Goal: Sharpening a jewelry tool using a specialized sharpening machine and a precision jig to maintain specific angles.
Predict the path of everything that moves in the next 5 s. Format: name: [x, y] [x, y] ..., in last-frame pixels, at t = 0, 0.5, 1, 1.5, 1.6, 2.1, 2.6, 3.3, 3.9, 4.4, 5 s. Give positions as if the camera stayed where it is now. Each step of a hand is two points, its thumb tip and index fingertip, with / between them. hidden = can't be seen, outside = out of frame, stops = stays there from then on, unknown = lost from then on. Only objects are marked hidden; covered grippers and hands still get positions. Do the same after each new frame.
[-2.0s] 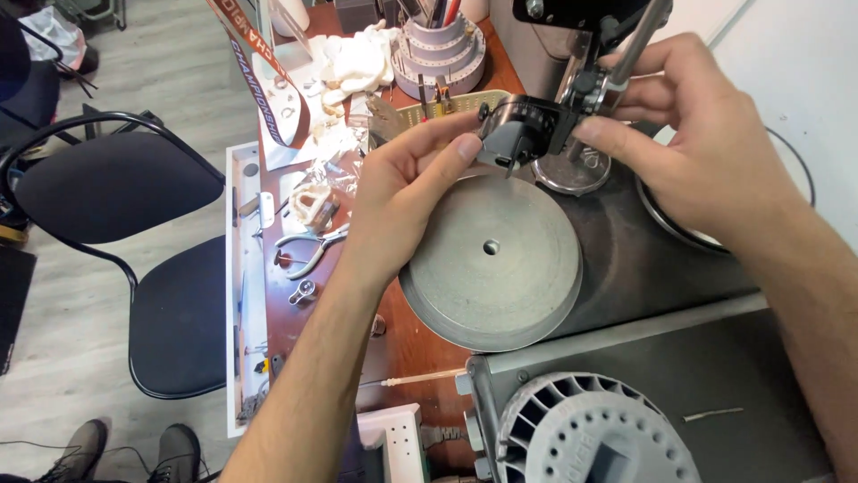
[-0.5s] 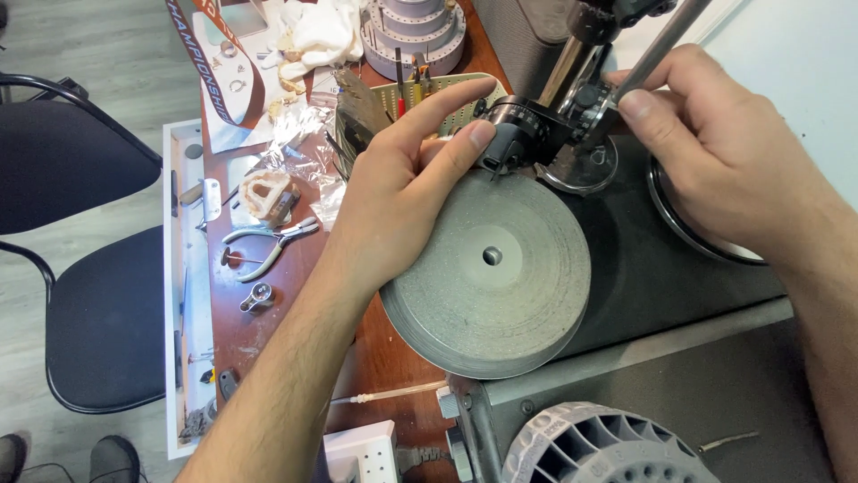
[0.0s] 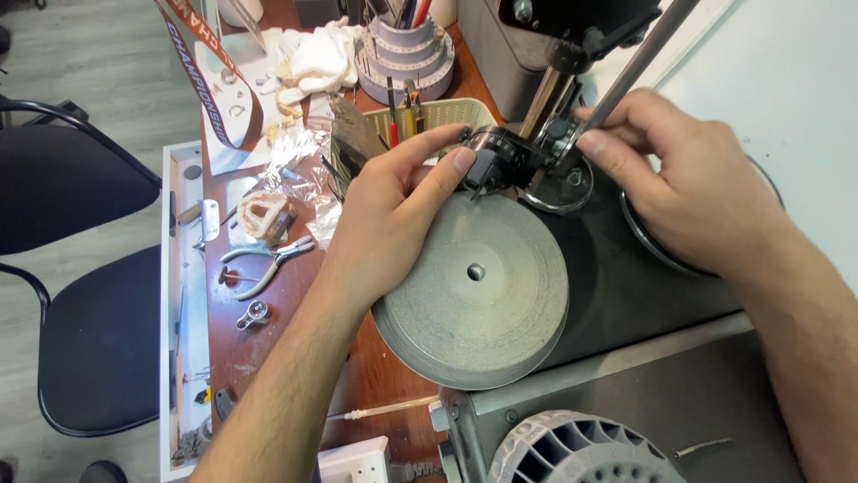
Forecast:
left hand: [464, 155]/[472, 138] [460, 151]/[472, 135] [462, 142]/[473, 126] [467, 151]/[463, 140] [466, 151]/[460, 138] [460, 153]/[461, 136] [468, 159]/[475, 130] [469, 162]/[477, 126] [483, 149]/[479, 131] [516, 157]/[460, 129] [525, 156]/[464, 167]
right hand: [591, 142]/[585, 129] [574, 162]/[576, 121] [573, 165]/[587, 133] [570, 169]/[584, 139] [571, 168]/[585, 138] [567, 171]/[579, 136] [569, 171]/[585, 127] [562, 173]/[581, 121] [562, 171]/[580, 128] [559, 173]/[572, 134] [554, 176]/[565, 134]

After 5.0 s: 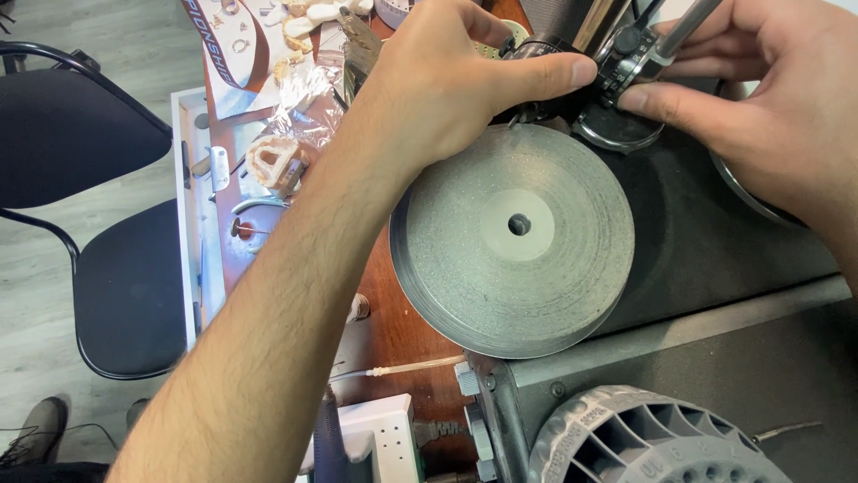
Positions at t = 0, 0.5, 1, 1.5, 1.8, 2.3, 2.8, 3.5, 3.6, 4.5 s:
left hand: [592, 68]/[508, 88] [590, 66]/[471, 88] [587, 64]/[490, 101] [570, 59]/[539, 95] [571, 51]/[528, 103] [576, 53]/[470, 99] [560, 43]/[548, 95] [556, 42]/[536, 110] [553, 39]/[540, 107] [542, 31]/[536, 83]
right hand: [619, 101]/[640, 42] [620, 100]/[642, 42] [626, 96]/[645, 44] [622, 96]/[639, 41] [623, 97]/[643, 41] [621, 93]/[643, 37] [623, 94]/[643, 36] [620, 94]/[644, 37] [619, 93]/[644, 33] [618, 101]/[657, 49]

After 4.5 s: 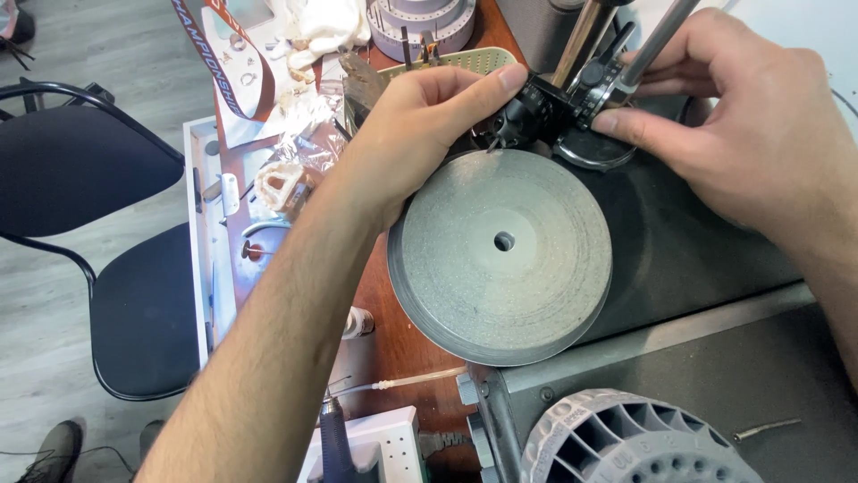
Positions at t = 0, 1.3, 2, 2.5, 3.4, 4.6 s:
left hand: [517, 71]/[517, 113] [518, 89]/[517, 112] [516, 80]/[519, 98] [521, 83]/[535, 104] [529, 83]/[534, 109] [538, 66]/[517, 78]
right hand: [596, 125]/[628, 78] [605, 129]/[629, 77] [605, 128]/[629, 82] [607, 125]/[629, 79] [611, 126]/[636, 85] [441, 334]/[490, 136]

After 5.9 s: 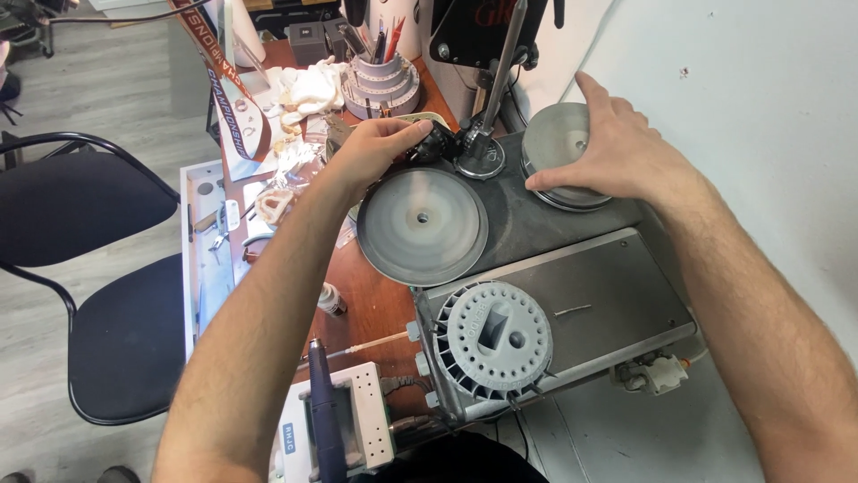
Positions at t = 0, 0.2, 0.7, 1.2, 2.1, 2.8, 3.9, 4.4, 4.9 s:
black sharpening jig with metal post and round base: [460, 142] [459, 143] [463, 144] [459, 141] [491, 94] [499, 139] [483, 137] [473, 139] [464, 127]
left hand: [430, 123]/[433, 142] [429, 125]/[433, 144] [440, 130]/[435, 141] [436, 133]/[430, 138] [502, 103]/[463, 116] [539, 154]/[497, 160] [510, 162]/[479, 159] [472, 141]/[449, 153] [445, 115]/[421, 120]
right hand: [526, 187]/[581, 74] [527, 191]/[579, 81] [490, 151]/[514, 112] [473, 134]/[493, 120] [517, 59]/[518, 23] [575, 135]/[560, 126] [543, 83]/[517, 71] [513, 90]/[504, 72] [495, 49]/[478, 103]

